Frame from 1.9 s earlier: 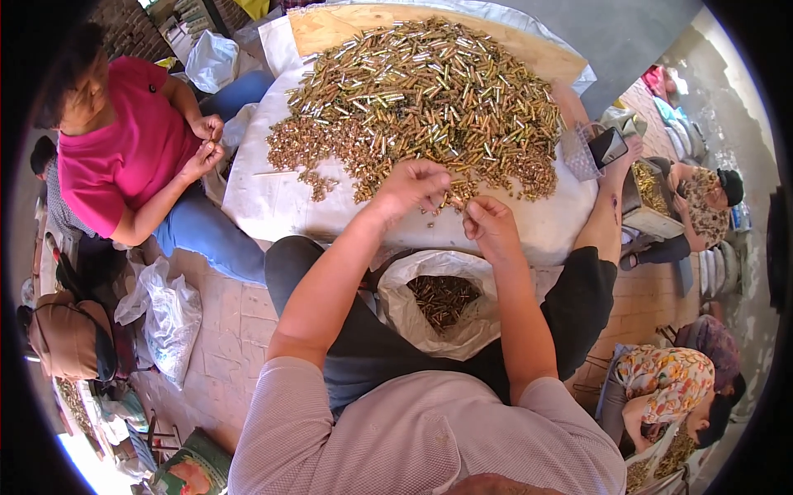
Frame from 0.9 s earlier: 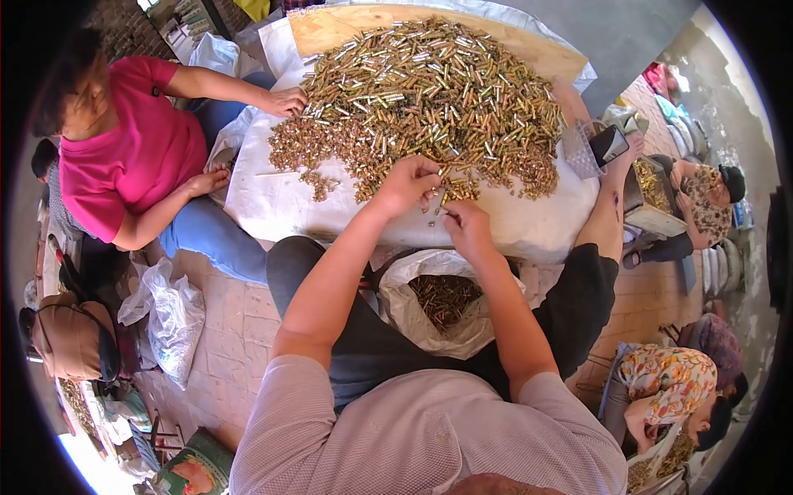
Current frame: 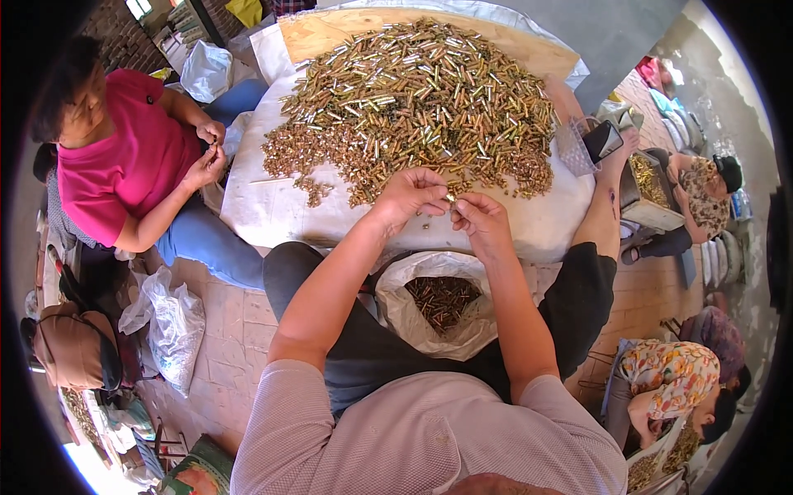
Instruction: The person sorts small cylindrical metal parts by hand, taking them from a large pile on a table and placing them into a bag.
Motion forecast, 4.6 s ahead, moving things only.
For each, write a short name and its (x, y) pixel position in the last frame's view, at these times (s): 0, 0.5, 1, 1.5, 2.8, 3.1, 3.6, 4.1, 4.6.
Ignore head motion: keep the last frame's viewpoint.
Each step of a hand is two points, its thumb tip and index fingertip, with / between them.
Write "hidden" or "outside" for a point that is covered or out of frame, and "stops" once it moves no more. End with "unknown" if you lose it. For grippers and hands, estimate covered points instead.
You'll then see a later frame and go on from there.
small brass-colored metal cylinder: hidden hidden hidden hidden (429, 195) (442, 185) (449, 199) (451, 206) (460, 204)
left hand: (443, 188)/(443, 185) (448, 195)/(448, 190) (449, 195)/(450, 194) (450, 191)/(449, 189) (416, 199)/(416, 193) (442, 195)/(445, 184) (444, 192)/(445, 186) (445, 194)/(445, 191) (452, 194)/(454, 193)
right hand: (463, 201)/(459, 197) (466, 202)/(463, 198) (469, 200)/(467, 198) (467, 206)/(464, 203) (442, 214)/(443, 212) (459, 203)/(456, 201) (461, 202)/(457, 200) (462, 202)/(459, 201) (469, 199)/(465, 196)

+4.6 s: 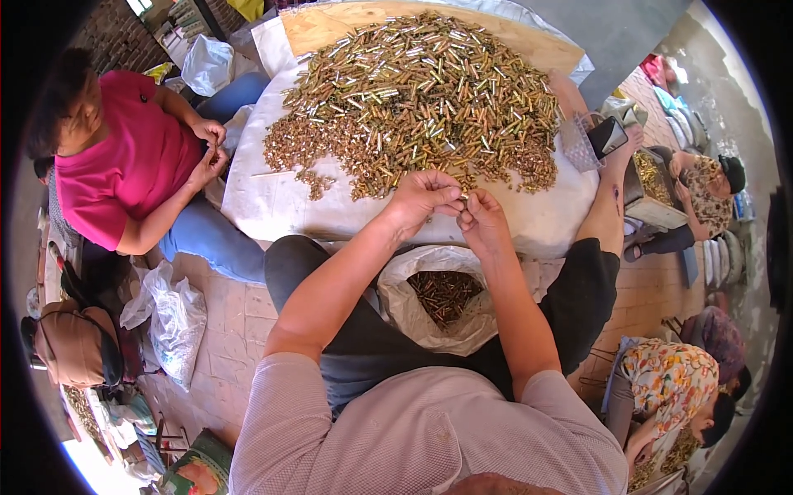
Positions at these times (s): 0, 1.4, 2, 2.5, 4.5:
small brass-colored metal cylinder: hidden (436, 183) (452, 196) (455, 199) hidden
left hand: (455, 188)/(457, 187) (432, 190)/(436, 180) (447, 186)/(448, 180) (449, 189)/(449, 187) (405, 180)/(403, 175)
right hand: (472, 193)/(468, 191) (456, 197)/(454, 198) (466, 194)/(462, 196) (467, 194)/(464, 196) (425, 216)/(427, 208)

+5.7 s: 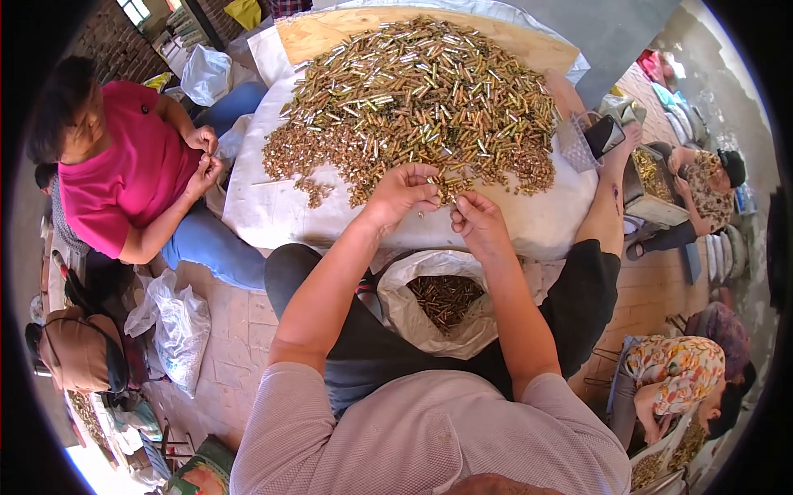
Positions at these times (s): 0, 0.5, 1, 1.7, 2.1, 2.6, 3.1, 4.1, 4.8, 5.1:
small brass-colored metal cylinder: (434, 183) (449, 198) (453, 203) (449, 208) hidden hidden hidden hidden hidden hidden
small brass-colored metal cylinder: hidden hidden hidden hidden hidden (432, 195) (449, 200) (460, 206) hidden hidden
left hand: (434, 185)/(435, 177) (441, 190)/(440, 186) (446, 196)/(444, 192) (439, 179)/(439, 180) (409, 186)/(407, 180) (421, 196)/(422, 191) (443, 204)/(447, 200) (455, 206)/(456, 205) (427, 203)/(428, 197) (426, 194)/(427, 187)
right hand: (462, 199)/(458, 195) (465, 198)/(460, 196) (465, 201)/(461, 199) (465, 208)/(464, 210) (424, 221)/(424, 214) (442, 212)/(442, 206) (456, 204)/(456, 198) (466, 199)/(463, 201) (462, 231)/(462, 228) (459, 212)/(457, 206)

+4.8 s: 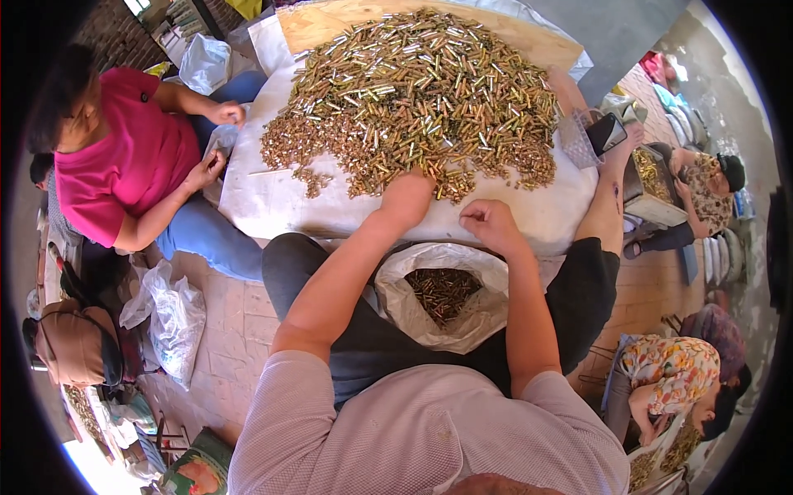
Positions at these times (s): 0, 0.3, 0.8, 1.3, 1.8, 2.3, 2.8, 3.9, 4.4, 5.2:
small brass-colored metal cylinder: hidden (431, 180) (432, 168) (432, 176) (431, 180) (450, 187) (455, 194) hidden hidden hidden
small brass-colored metal cylinder: hidden hidden hidden hidden hidden hidden hidden hidden (442, 183) (469, 195)
left hand: (427, 195)/(428, 189) (426, 186)/(427, 179) (432, 172)/(436, 164) (431, 175)/(433, 169) (430, 173)/(430, 169) (442, 178)/(442, 176) (446, 182)/(444, 180) (435, 182)/(436, 174) (435, 189)/(434, 182) (463, 200)/(468, 194)
right hand: (461, 224)/(462, 221) (459, 206)/(458, 199) (455, 208)/(457, 203) (451, 216)/(453, 211) (444, 206)/(445, 204) (465, 190)/(461, 189) (465, 191)/(462, 191) (455, 215)/(457, 214) (460, 201)/(463, 201) (482, 186)/(477, 195)

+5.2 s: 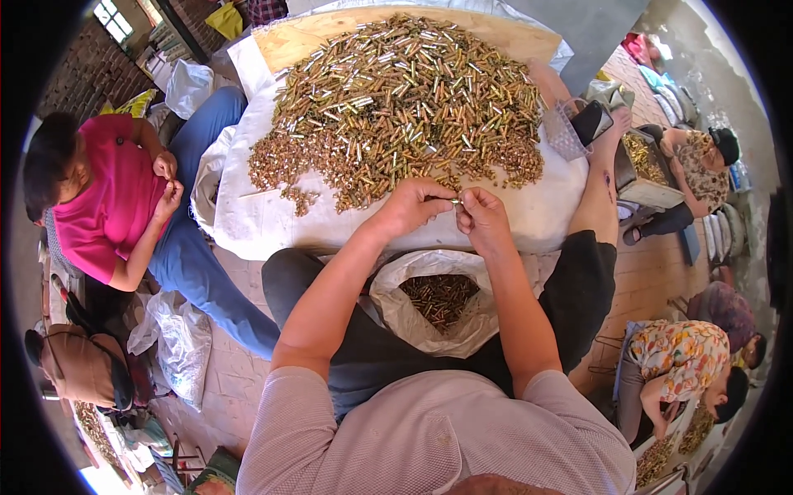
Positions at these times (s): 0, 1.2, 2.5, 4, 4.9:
left hand: (450, 206)/(455, 200) (427, 192)/(429, 186) (439, 197)/(446, 193) (450, 197)/(452, 199) (424, 189)/(427, 187)
right hand: (468, 190)/(464, 199) (446, 231)/(447, 233) (460, 194)/(457, 191) (463, 196)/(462, 198) (449, 201)/(449, 200)

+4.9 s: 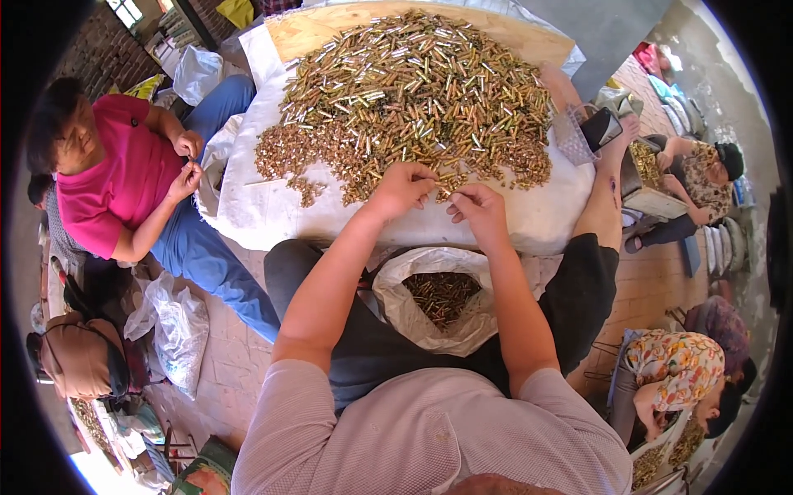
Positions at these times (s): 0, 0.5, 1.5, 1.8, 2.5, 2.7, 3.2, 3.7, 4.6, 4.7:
small brass-colored metal cylinder: (437, 183) (453, 190) (462, 198) (465, 200) hidden hidden hidden hidden hidden hidden
left hand: (431, 185)/(434, 183) (446, 187)/(448, 187) (453, 193)/(458, 191) (456, 192)/(461, 191) (436, 192)/(440, 190) (431, 190)/(433, 188) (432, 193)/(430, 187) (457, 189)/(463, 177) (460, 186)/(458, 184) (460, 186)/(457, 184)
right hand: (455, 199)/(455, 198) (472, 188)/(467, 187) (471, 192)/(465, 190) (476, 194)/(469, 195) (461, 203)/(460, 196) (461, 204)/(461, 198) (471, 197)/(468, 194) stops

